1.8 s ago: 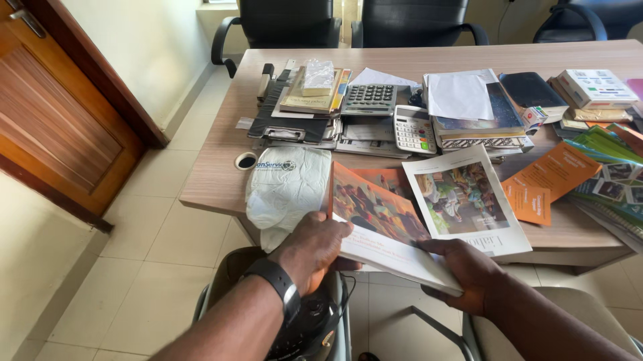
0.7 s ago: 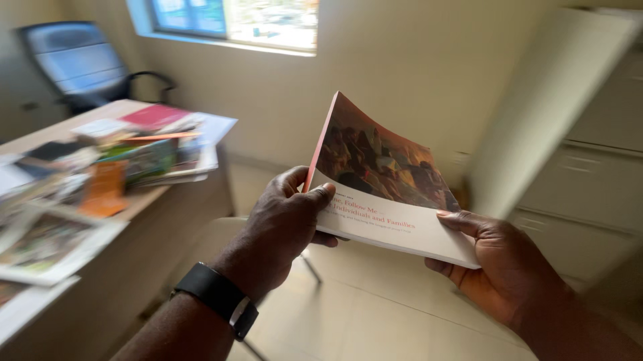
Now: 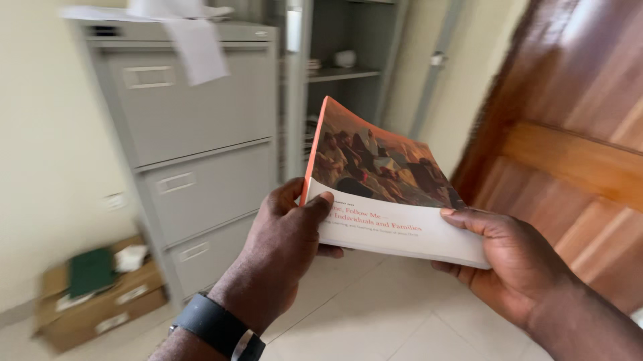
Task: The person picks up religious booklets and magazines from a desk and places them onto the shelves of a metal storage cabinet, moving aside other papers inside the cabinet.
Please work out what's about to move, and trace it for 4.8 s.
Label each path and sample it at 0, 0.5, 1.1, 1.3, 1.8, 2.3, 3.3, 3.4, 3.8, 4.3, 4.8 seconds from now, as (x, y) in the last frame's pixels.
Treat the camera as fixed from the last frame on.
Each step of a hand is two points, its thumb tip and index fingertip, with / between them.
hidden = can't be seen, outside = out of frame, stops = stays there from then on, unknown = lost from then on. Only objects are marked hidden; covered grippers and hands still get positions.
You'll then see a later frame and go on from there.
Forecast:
orange and white booklet with crowd painting: (382, 186) (439, 90) (376, 60) (348, 47) (296, 32) (280, 32) (279, 38) (288, 36) (297, 41) hidden hidden
left hand: (329, 185)/(334, 186) (406, 91)/(410, 97) (358, 68)/(360, 70) (330, 54)/(330, 57) (279, 38)/(279, 42) (277, 43)/(267, 38) (281, 54)/(273, 54) (284, 54)/(276, 54) (295, 69)/(288, 74) (324, 85)/(312, 91) (274, 124)/(253, 137)
right hand: (455, 209)/(436, 213) (481, 113)/(468, 118) (395, 82)/(388, 85) (363, 64)/(357, 67) (304, 40)/(295, 43) (281, 53)/(286, 59) (279, 61)/(272, 56) (285, 58)/(280, 52) (297, 65)/(297, 76) (302, 86)/(303, 97) (230, 118)/(222, 140)

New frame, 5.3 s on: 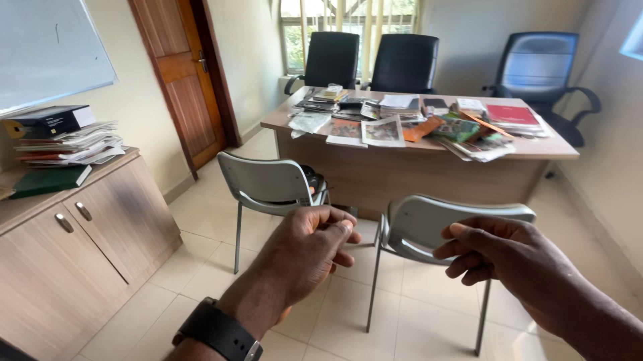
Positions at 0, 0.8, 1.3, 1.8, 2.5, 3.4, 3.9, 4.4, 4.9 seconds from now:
orange and white booklet with crowd painting: (346, 132) (346, 132) (346, 132) (331, 139) (337, 129) (345, 152) (13, 310) hidden hidden
left hand: (349, 215)/(357, 228) (326, 129)/(328, 136) (320, 154)/(321, 158) (314, 156)/(314, 164) (321, 126)/(327, 132) (346, 158)/(348, 165) (139, 338)/outside unknown
right hand: (457, 218)/(445, 233) (355, 136)/(352, 144) (351, 162)/(356, 176) (346, 160)/(347, 163) (360, 151)/(357, 156) (347, 198)/(370, 209) outside unknown

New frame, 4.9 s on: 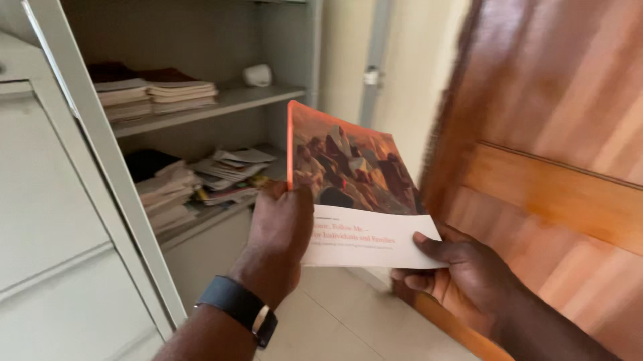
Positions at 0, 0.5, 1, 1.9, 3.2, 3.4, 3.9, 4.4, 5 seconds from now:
orange and white booklet with crowd painting: (354, 191) (231, 92) (135, 65) (93, 63) hidden hidden hidden hidden (98, 63)
booklets with forest painting cover: (153, 172) (153, 172) (153, 172) (153, 172) (153, 172) (153, 172) (139, 168) (144, 177) (156, 177)
small dark blue book: (149, 160) (149, 160) (149, 160) (149, 160) (149, 160) (149, 160) (149, 160) (158, 161) (163, 160)
left hand: (304, 188)/(317, 197) (194, 121)/(198, 123) (101, 55)/(96, 62) (122, 85)/(105, 79) (183, 147)/(164, 133) (184, 175)/(167, 173) (143, 188)/(125, 203) (138, 209)/(132, 211) (155, 183)/(154, 186)
right hand: (418, 233)/(395, 229) (272, 116)/(262, 122) (160, 66)/(153, 74) (146, 65)/(160, 81) (203, 125)/(200, 122) (194, 160)/(191, 161) (170, 171)/(176, 176) (175, 170)/(180, 174) (194, 175)/(199, 185)

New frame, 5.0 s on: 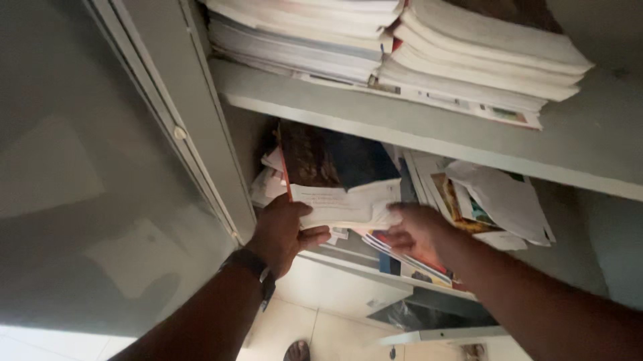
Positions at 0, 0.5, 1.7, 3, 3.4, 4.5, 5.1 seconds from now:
booklets with forest painting cover: (332, 180) (343, 189) (340, 208) (469, 291) (607, 127) outside outside
small dark blue book: (362, 162) (366, 164) (381, 194) hidden hidden (384, 165) (384, 165)
left hand: (307, 206)/(312, 200) (315, 191)/(322, 188) (306, 210)/(320, 212) outside/(392, 264) (599, 217)/(547, 146) (475, 15)/outside (432, 32)/outside
right hand: (389, 206)/(386, 220) (398, 202)/(384, 212) (406, 219)/(388, 219) outside/(540, 341) outside outside outside/(525, 20)

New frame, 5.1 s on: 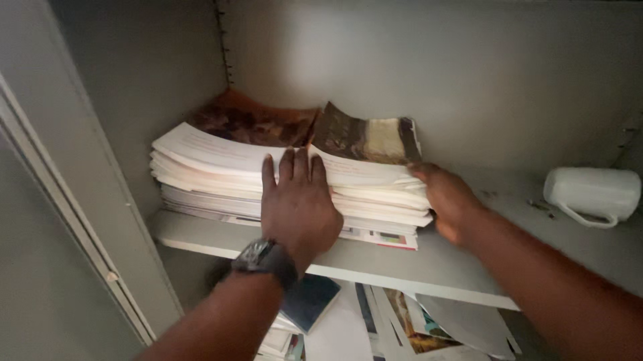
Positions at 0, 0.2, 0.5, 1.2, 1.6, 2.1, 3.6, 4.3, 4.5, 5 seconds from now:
booklets with forest painting cover: (367, 150) (370, 151) (369, 159) hidden hidden hidden (390, 167) stops
small dark blue book: (309, 299) (309, 299) (309, 299) (294, 295) (369, 317) stops
booklets with starry blue cover: hidden hidden hidden (245, 296) (251, 284) (287, 293) (279, 352) outside outside outside
left hand: (318, 201)/(310, 153) (295, 236)/(300, 180) (233, 290)/(238, 261) outside outside outside (289, 338)/(288, 344) outside outside outside
right hand: (414, 164)/(401, 175) (446, 159)/(434, 168) (392, 218)/(410, 192) (300, 310)/(297, 319) (295, 301)/(291, 309) (381, 305)/(378, 308) outside outside outside outside

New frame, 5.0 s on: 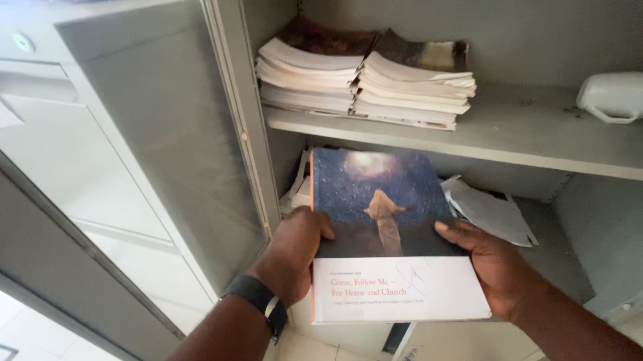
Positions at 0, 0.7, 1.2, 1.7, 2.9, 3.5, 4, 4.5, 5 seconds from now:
booklets with starry blue cover: (390, 233) (420, 127) (363, 47) (328, 28) (318, 32) (322, 32) hidden hidden hidden
white and brown booklet with orange spine: (307, 155) (307, 155) (307, 155) (307, 155) (307, 155) (307, 155) (318, 185) (325, 191) (345, 173)
left hand: (331, 227)/(336, 221) (360, 84)/(367, 98) (310, 13)/(321, 22) (327, 60)/(317, 50) (314, 71)/(304, 42) (305, 131)/(299, 102) (311, 205)/(308, 202) (313, 209)/(307, 208) (337, 166)/(335, 174)
right hand: (441, 225)/(417, 228) (494, 151)/(465, 167) (427, 60)/(418, 81) (356, 32)/(364, 48) (343, 64)/(366, 39) (348, 66)/(371, 35) (357, 149)/(358, 121) (359, 201)/(351, 191) (360, 195)/(355, 195)

